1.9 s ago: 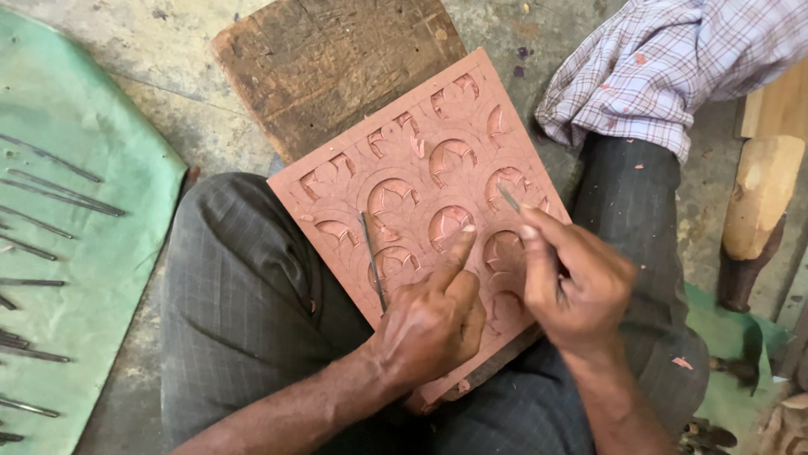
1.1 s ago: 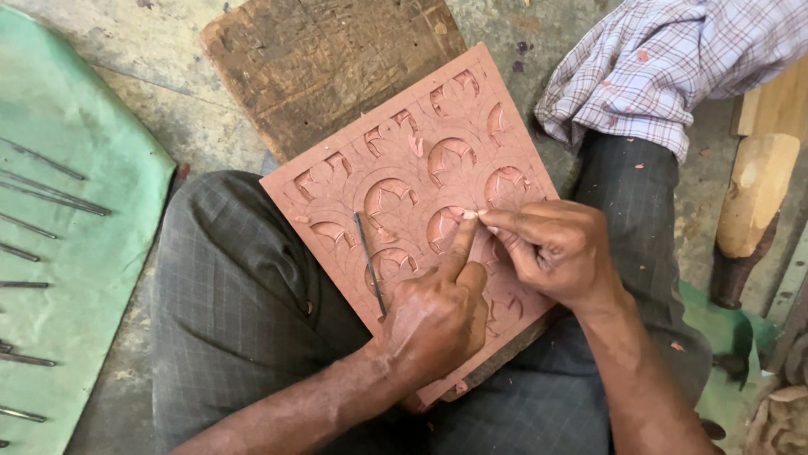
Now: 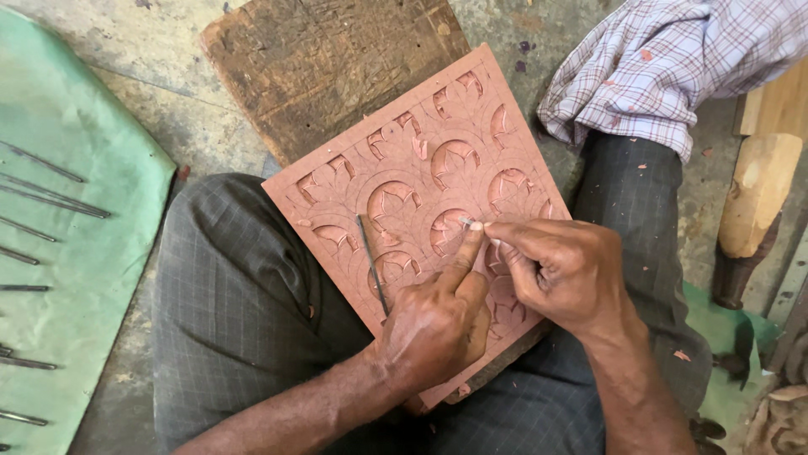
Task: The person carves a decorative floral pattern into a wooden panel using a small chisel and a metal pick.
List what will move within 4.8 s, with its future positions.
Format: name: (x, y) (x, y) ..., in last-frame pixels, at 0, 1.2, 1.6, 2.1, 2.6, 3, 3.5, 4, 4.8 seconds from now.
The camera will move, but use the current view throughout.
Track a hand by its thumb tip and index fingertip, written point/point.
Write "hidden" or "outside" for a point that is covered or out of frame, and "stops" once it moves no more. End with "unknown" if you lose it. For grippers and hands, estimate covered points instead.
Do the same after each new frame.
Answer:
left hand: (476, 307)/(469, 294) (476, 301)/(466, 291) (478, 306)/(467, 298) (472, 299)/(463, 296) (481, 308)/(463, 311) (479, 306)/(469, 296) (480, 307)/(461, 312) (474, 306)/(464, 296) (478, 308)/(467, 295)

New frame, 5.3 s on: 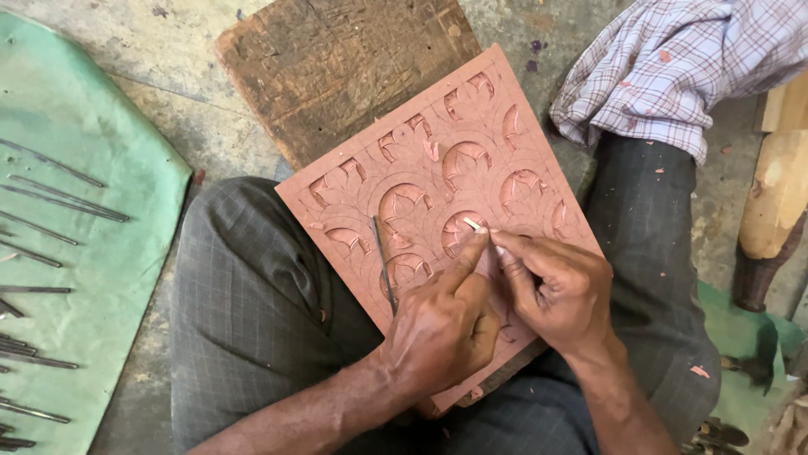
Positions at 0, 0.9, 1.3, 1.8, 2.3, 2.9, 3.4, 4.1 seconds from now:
small flat metal chisel: (481, 229) (475, 226) (506, 224) (504, 269) (448, 236) stops
left hand: (481, 310)/(466, 307) (476, 305)/(463, 307) (476, 298)/(459, 303) (459, 268)/(463, 244) (435, 265)/(436, 246) stops
right hand: (503, 245)/(499, 227) (495, 243)/(488, 226) (528, 236)/(523, 218) (512, 295)/(517, 261) (427, 278)/(454, 251) (430, 268)/(458, 236) (450, 272)/(456, 251) (458, 268)/(462, 241)

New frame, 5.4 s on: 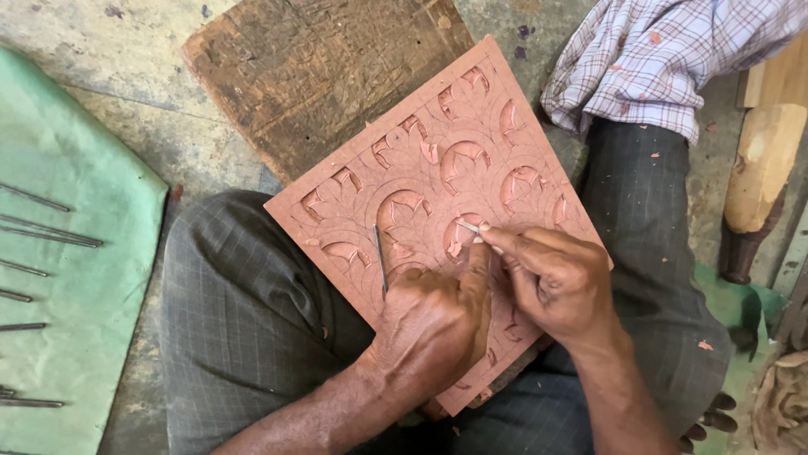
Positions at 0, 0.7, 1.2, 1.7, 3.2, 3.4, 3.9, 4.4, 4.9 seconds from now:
small flat metal chisel: (477, 230) (479, 229) (478, 232) (555, 238) (419, 222) (420, 223) (418, 213) (431, 204) (418, 200)
thin dark metal pick: (381, 268) (381, 268) (381, 268) (385, 281) hidden hidden hidden hidden (466, 269)
left hand: (478, 300)/(475, 239) (480, 297)/(477, 251) (479, 300)/(474, 255) (491, 302)/(471, 292) (433, 210)/(416, 218) (431, 214)/(415, 224) (436, 201)/(418, 211) (441, 183)/(421, 192) (426, 183)/(408, 191)
right hand: (509, 250)/(492, 228) (505, 249)/(492, 227) (501, 253)/(491, 231) (569, 260)/(576, 242) (488, 284)/(498, 297) (489, 286)/(498, 299) (490, 283)/(500, 300) (492, 283)/(504, 303) (494, 282)/(506, 302)

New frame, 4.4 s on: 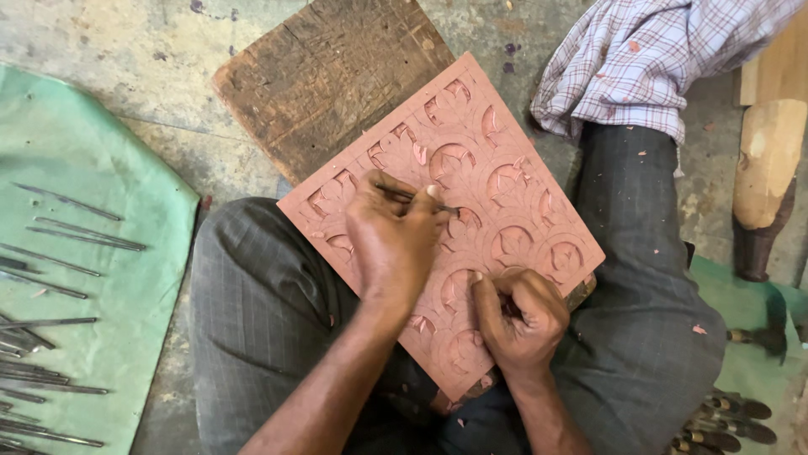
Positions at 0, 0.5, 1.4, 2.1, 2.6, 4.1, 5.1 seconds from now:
small flat metal chisel: (419, 202) (402, 196) (418, 203) (400, 203) (390, 203) (402, 218) (423, 187)
left hand: (427, 184)/(409, 191) (408, 181)/(393, 188) (420, 189)/(411, 193) (416, 195)/(405, 204) (405, 190)/(392, 201) (415, 210)/(403, 217) (436, 176)/(422, 179)

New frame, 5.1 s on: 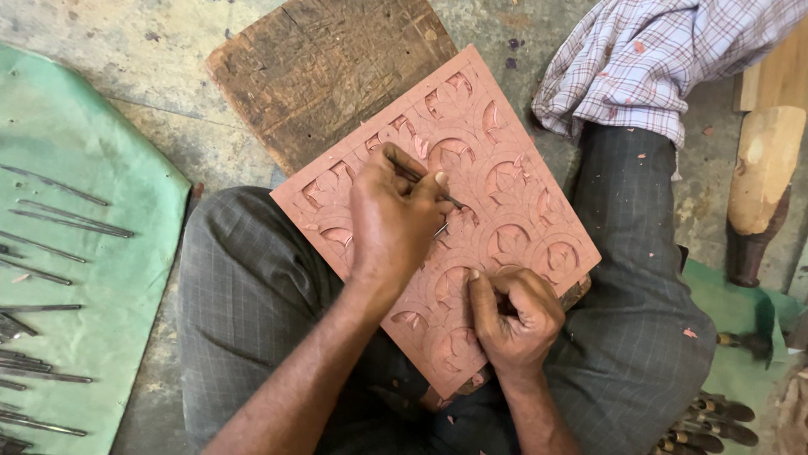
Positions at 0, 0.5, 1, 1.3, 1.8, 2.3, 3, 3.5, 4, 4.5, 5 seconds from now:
small flat metal chisel: (425, 182) (399, 179) (417, 181) (424, 179) (407, 189) (421, 181) (424, 188) (425, 192) (410, 184) (419, 185) (410, 178)
left hand: (439, 172)/(424, 174) (414, 171)/(402, 173) (432, 170)/(418, 176) (440, 171)/(430, 175) (424, 180)/(413, 184) (432, 167)/(417, 174) (432, 186)/(420, 191) (422, 180)/(413, 185) (422, 175)/(412, 178) (435, 177)/(425, 183) (425, 172)/(417, 176)
right hand: (476, 269)/(487, 287) (474, 269)/(485, 284) (474, 268)/(485, 284) (474, 266)/(486, 283) (473, 267)/(485, 284) (475, 270)/(488, 286) (534, 272)/(541, 286) (509, 259)/(516, 272) (483, 267)/(493, 283) stops

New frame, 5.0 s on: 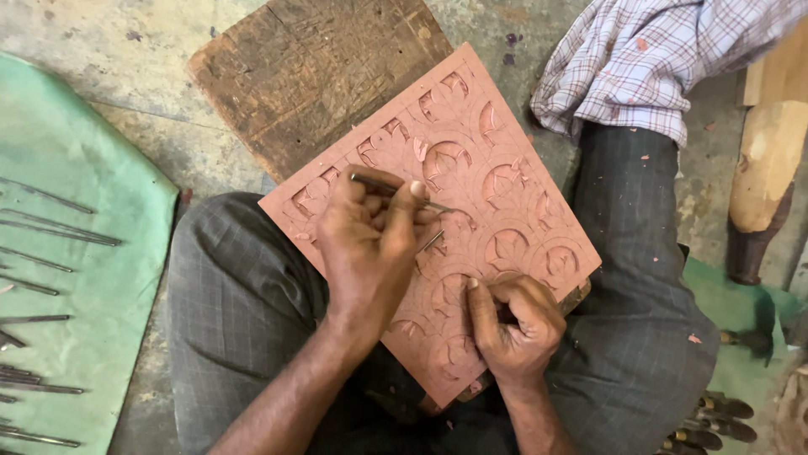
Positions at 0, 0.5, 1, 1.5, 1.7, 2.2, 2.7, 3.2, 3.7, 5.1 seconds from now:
small flat metal chisel: (401, 195) (415, 198) (402, 200) (428, 198) (419, 239) (403, 326) (397, 214) (464, 332) (482, 304) (475, 225)
thin dark metal pick: (431, 241) (431, 241) (431, 241) (436, 238) (438, 236) (416, 278) stops
left hand: (417, 189)/(409, 193) (431, 189)/(418, 196) (418, 192)/(408, 197) (441, 195)/(433, 197) (431, 241)/(424, 236) (417, 325)/(409, 321) (414, 208)/(403, 210) (461, 347)/(459, 342) (478, 318)/(469, 319) (481, 312)/(474, 310)
right hand: (475, 280)/(487, 296) (473, 279)/(485, 298) (475, 280)/(485, 297) (474, 280)/(486, 295) (475, 278)/(487, 293) (475, 280)/(488, 294) (473, 279)/(486, 296) (472, 344)/(476, 303) (535, 312)/(504, 296) (520, 227)/(493, 224)

